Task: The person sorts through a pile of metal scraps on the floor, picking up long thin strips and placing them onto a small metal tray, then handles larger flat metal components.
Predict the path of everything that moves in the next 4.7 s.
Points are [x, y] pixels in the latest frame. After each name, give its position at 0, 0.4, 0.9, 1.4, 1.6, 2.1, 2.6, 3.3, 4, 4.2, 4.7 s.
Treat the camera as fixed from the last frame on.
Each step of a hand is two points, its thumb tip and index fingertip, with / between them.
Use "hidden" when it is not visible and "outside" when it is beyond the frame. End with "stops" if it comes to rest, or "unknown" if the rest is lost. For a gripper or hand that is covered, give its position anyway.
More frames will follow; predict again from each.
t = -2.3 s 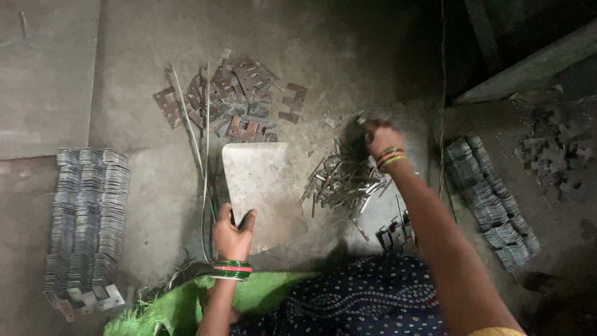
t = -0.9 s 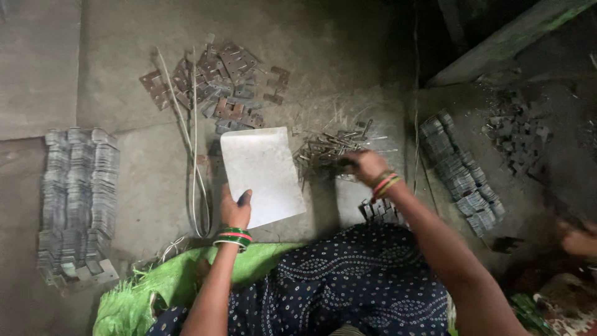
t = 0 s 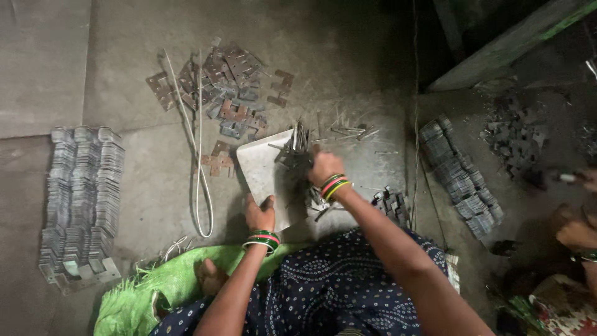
flat metal tray: [273, 179] [278, 180] [276, 178] [277, 182] [277, 180] [277, 178] [279, 180] [294, 185] outside outside [189, 168]
pile of thin metal strips: [303, 163] [303, 168] [290, 163] [285, 177] [285, 175] [283, 171] [289, 177] [299, 178] hidden hidden hidden
notched grey hinge plate: [300, 162] [380, 127] [293, 166] [301, 131] [322, 148] [286, 155] [354, 162] hidden hidden hidden hidden
left hand: [272, 196]/[253, 193] [271, 199]/[256, 196] [271, 200]/[253, 196] [269, 200]/[254, 199] [270, 199]/[255, 198] [271, 199]/[252, 196] [270, 197]/[263, 188] [266, 220]/[243, 199] [113, 217]/[114, 209] [107, 215]/[112, 206] [173, 188]/[186, 191]
right hand: [317, 165]/[320, 155] [383, 130]/[389, 131] [298, 176]/[301, 162] [312, 137]/[300, 127] [336, 148]/[326, 140] [300, 160]/[299, 150] [347, 173]/[356, 161] [325, 221]/[322, 218] outside outside [242, 174]/[242, 171]

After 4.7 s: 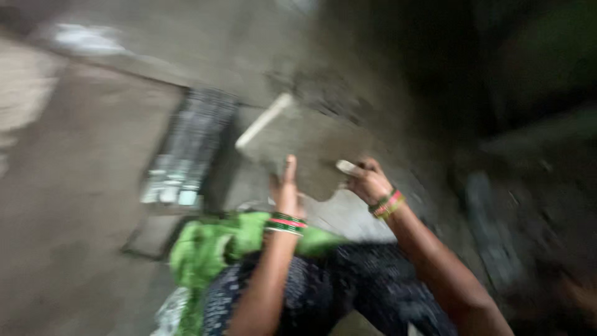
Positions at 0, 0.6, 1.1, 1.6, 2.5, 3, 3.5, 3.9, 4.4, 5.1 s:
flat metal tray: [306, 149] [320, 168] [313, 169] [318, 170] [316, 173] [313, 175] [315, 177] [322, 180] [337, 201] [337, 200]
small bunch of thin metal strips: hidden [392, 198] [392, 198] [392, 198] [392, 198] [392, 198] [384, 186] [382, 178] [382, 179] [367, 182]
notched grey hinge plate: hidden [429, 192] [459, 191] [437, 205] [425, 201] [415, 206] [399, 199] [412, 196] [406, 194] [413, 165]
left hand: [290, 160]/[289, 168] [314, 176]/[306, 172] [308, 178]/[301, 177] [312, 178]/[304, 172] [312, 178]/[304, 172] [309, 181]/[300, 175] [310, 183]/[302, 176] [318, 186]/[311, 181] [332, 204]/[321, 208] [329, 204]/[319, 203]
right hand: [348, 166]/[347, 165] [435, 204]/[438, 200] [456, 194]/[459, 199] [435, 206]/[444, 209] [425, 205]/[430, 205] [421, 211]/[422, 207] [405, 203]/[402, 199] [419, 200]/[413, 195] [411, 196]/[413, 193] [408, 171]/[410, 169]

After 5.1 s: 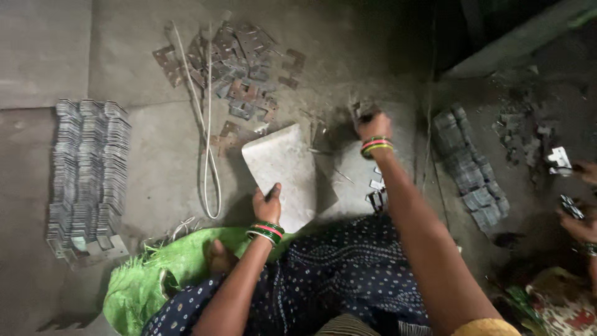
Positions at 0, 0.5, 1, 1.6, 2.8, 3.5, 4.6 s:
flat metal tray: [287, 175] [285, 176] [286, 176] [281, 178] [283, 176] [316, 187] [49, 24]
small bunch of thin metal strips: [319, 145] [324, 158] [321, 168] [311, 164] [304, 171] [316, 165] hidden
notched grey hinge plate: [361, 114] [330, 149] [327, 150] [329, 167] [303, 154] [381, 143] [381, 143]
left hand: [278, 183]/[270, 184] [279, 184]/[267, 185] [277, 183]/[267, 184] [275, 182]/[266, 180] [275, 180]/[265, 178] [299, 202]/[288, 189] [254, 200]/[242, 192]
right hand: [359, 121]/[361, 118] [334, 141]/[331, 133] [330, 155]/[332, 149] [345, 169]/[330, 164] [308, 160]/[315, 151] [345, 215]/[341, 207] [124, 34]/[109, 37]

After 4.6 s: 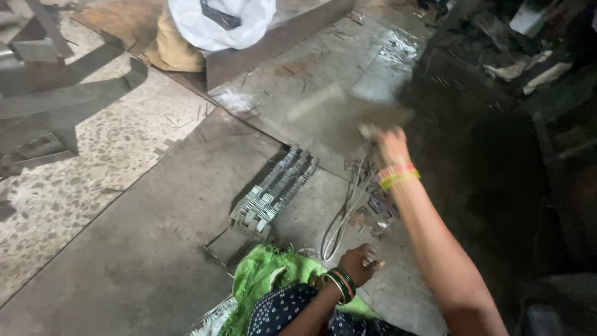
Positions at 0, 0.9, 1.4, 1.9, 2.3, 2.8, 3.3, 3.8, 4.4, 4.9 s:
flat metal tray: [350, 119] [477, 288] [506, 245] stops
small stack of hinge plates: outside outside outside outside outside outside [451, 306] [393, 264] [389, 268] [300, 231]
left hand: [383, 264]/[372, 255] [383, 276]/[377, 267] [376, 275]/[370, 265] [373, 274]/[369, 269] [374, 273]/[371, 270] [377, 270]/[375, 266] [382, 273]/[379, 269] [378, 280]/[375, 242] [387, 276]/[377, 243] [266, 227]/[256, 220]
right hand: [376, 138]/[367, 136] [514, 312]/[510, 315] [506, 296]/[501, 290] outside outside outside [457, 314]/[445, 291] [394, 280]/[398, 258] [389, 277]/[394, 263] [303, 234]/[306, 225]

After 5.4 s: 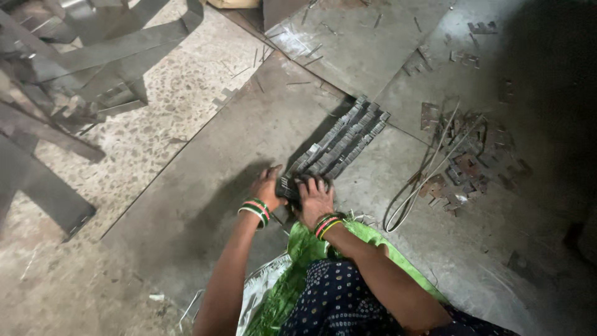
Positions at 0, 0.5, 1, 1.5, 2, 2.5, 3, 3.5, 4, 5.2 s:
notched grey hinge plate: [575, 294] [575, 294] [575, 294] [575, 294] [566, 284] [521, 257] [458, 237] [456, 220] [467, 192] [470, 208]
notched grey hinge plate: [527, 269] [527, 269] [527, 269] [527, 269] [527, 269] [520, 264] [514, 260] [474, 216] hidden hidden
small stack of hinge plates: [292, 188] [317, 170] [317, 164] stops
bent wire loop: [429, 173] [429, 173] [429, 173] [429, 173] [429, 173] [429, 173] [429, 173] [429, 173] [450, 164] [589, 256]
left hand: [285, 199]/[278, 165] [303, 175]/[300, 134] [309, 178]/[308, 136] [401, 158]/[393, 141] [442, 210]/[438, 205] [464, 229]/[462, 229] [450, 220]/[448, 219] [447, 206]/[436, 194] [450, 195]/[432, 162] [447, 181]/[452, 181]
right hand: [294, 208]/[300, 182] [318, 195]/[358, 170] [317, 194]/[352, 173] [536, 278]/[547, 284] [552, 292]/[555, 290] [532, 259]/[527, 248] [519, 271]/[517, 256] [467, 231]/[471, 219] [428, 196]/[427, 194] [484, 225]/[483, 216]

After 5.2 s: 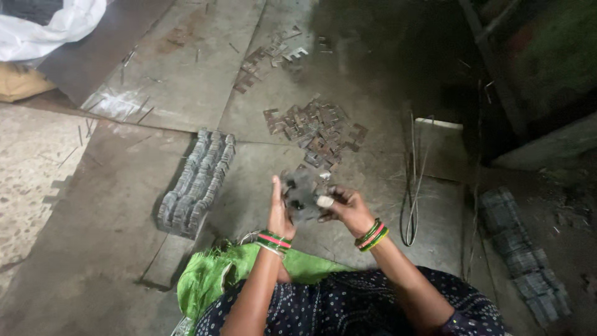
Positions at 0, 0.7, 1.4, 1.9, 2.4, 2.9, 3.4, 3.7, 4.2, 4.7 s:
notched grey hinge plate: [300, 196] [285, 207] [279, 200] [275, 198] [274, 197] [260, 208] [251, 228] [254, 226] [258, 228] [266, 204]
long thin wire rod: [478, 187] [478, 187] [435, 139] [374, 118] [342, 100] [346, 144] [316, 114] [323, 143] [403, 208] [261, 111]
left hand: [281, 180]/[293, 176] [287, 189]/[277, 183] [281, 182]/[275, 176] [276, 181]/[270, 174] [274, 179]/[267, 173] [260, 190]/[253, 183] [251, 211]/[241, 206] [255, 210]/[243, 206] [262, 213]/[250, 208] [271, 194]/[261, 189]
right hand: [332, 199]/[329, 191] [464, 253]/[470, 257] [464, 215]/[466, 211] [401, 189]/[399, 179] [389, 182]/[385, 169] [396, 216]/[400, 205] [371, 180]/[365, 168] [386, 201]/[381, 188] [504, 284]/[492, 271] [324, 154]/[318, 144]

